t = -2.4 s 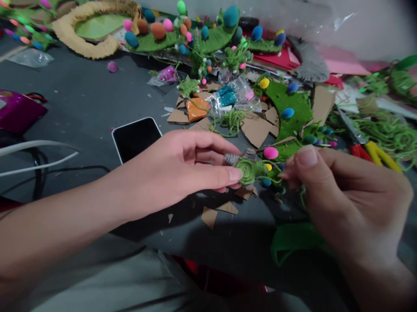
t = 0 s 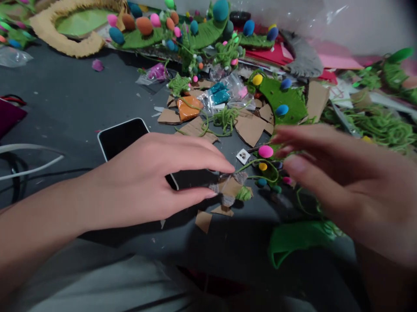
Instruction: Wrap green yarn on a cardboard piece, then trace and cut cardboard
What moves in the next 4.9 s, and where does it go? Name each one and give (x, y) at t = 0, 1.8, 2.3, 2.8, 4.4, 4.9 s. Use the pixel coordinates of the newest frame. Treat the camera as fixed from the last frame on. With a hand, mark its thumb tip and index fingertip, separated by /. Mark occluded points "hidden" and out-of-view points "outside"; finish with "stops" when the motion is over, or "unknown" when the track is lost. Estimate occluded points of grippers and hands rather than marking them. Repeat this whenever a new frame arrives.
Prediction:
yarn-wrapped cardboard star: (231, 188) hidden (205, 184) (213, 175) stops
long green yarn strand: (225, 119) (225, 119) (225, 121) hidden (240, 132) (223, 122)
right hand: (285, 158)/(281, 139) (242, 182)/(236, 154) (292, 137)/(275, 142) unknown

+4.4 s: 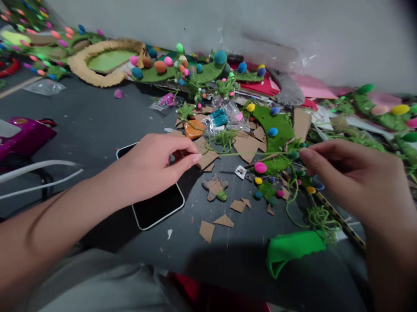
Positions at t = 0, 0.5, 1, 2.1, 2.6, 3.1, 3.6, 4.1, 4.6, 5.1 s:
long green yarn strand: (238, 151) (223, 141) (223, 142) (222, 141) (215, 139) (202, 152) (244, 119) (241, 139) (226, 151) (225, 143)
left hand: (198, 159)/(194, 163) (193, 153)/(189, 160) (165, 128)/(171, 119) (202, 144)/(204, 147) (205, 122)/(206, 124) (213, 129)/(211, 128) (200, 142)/(191, 153) (203, 147)/(195, 156) (207, 151)/(197, 159) (201, 149)/(191, 158)

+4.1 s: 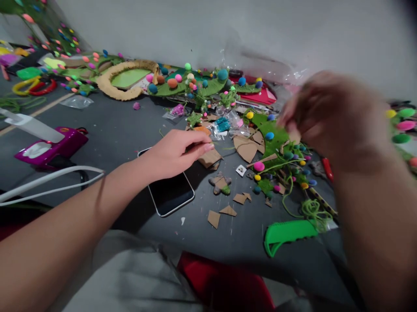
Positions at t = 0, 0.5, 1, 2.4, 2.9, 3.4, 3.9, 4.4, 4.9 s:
long green yarn strand: (241, 141) (229, 152) (228, 146) (249, 119) (251, 125) (239, 146) (222, 144) (242, 131) (237, 141)
left hand: (210, 148)/(203, 156) (214, 151)/(205, 158) (208, 150)/(200, 158) (185, 134)/(180, 142) (126, 104)/(108, 72) (177, 143)/(180, 138) (222, 163)/(225, 130) (192, 138)/(202, 136) (176, 137)/(181, 138)
right hand: (265, 107)/(272, 118) (230, 135)/(236, 142) (247, 144)/(255, 141) (316, 106)/(318, 110) (252, 124)/(243, 105) (242, 128)/(240, 127) (234, 133)/(221, 118) (298, 124)/(309, 111) (356, 113)/(350, 123)

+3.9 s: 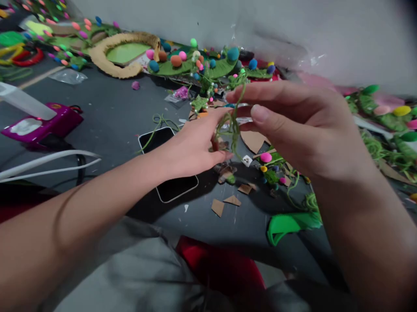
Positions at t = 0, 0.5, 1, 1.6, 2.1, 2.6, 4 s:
long green yarn strand: (233, 130) (254, 117) (248, 128) (202, 137) (235, 157) (235, 153) (221, 146)
left hand: (229, 151)/(235, 116) (198, 123)/(208, 122) (180, 122)/(185, 123) (164, 121)/(169, 113) (219, 145)/(222, 145) (224, 137)/(222, 143) unknown
right hand: (252, 115)/(239, 95) (319, 111)/(335, 96) (389, 100)/(377, 112) outside (269, 150)/(269, 139) (245, 158)/(243, 140) (256, 146)/(252, 143)

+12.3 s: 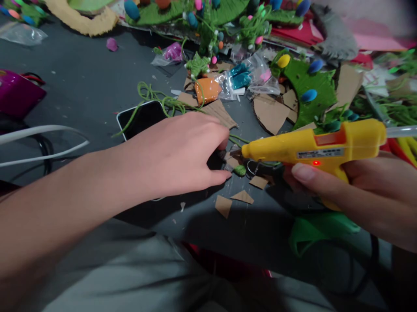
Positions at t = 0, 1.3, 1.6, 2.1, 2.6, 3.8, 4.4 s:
yarn-wrapped cardboard star: (234, 163) (233, 157) (234, 154) (233, 151) (232, 148) (236, 152) (236, 153)
yellow hot glue gun: (323, 149) (333, 144) (333, 144) (333, 144) (333, 145) (330, 151) (329, 152)
left hand: (224, 168)/(215, 155) (226, 165)/(215, 153) (227, 162)/(215, 150) (226, 159)/(213, 148) (225, 157)/(210, 148) (227, 160)/(218, 150) (229, 161)/(222, 151)
right hand: (292, 172)/(329, 205) (299, 167)/(344, 203) (301, 166)/(352, 203) (300, 170)/(355, 202) (300, 172)/(353, 204) (299, 174)/(336, 209) (297, 178)/(331, 208)

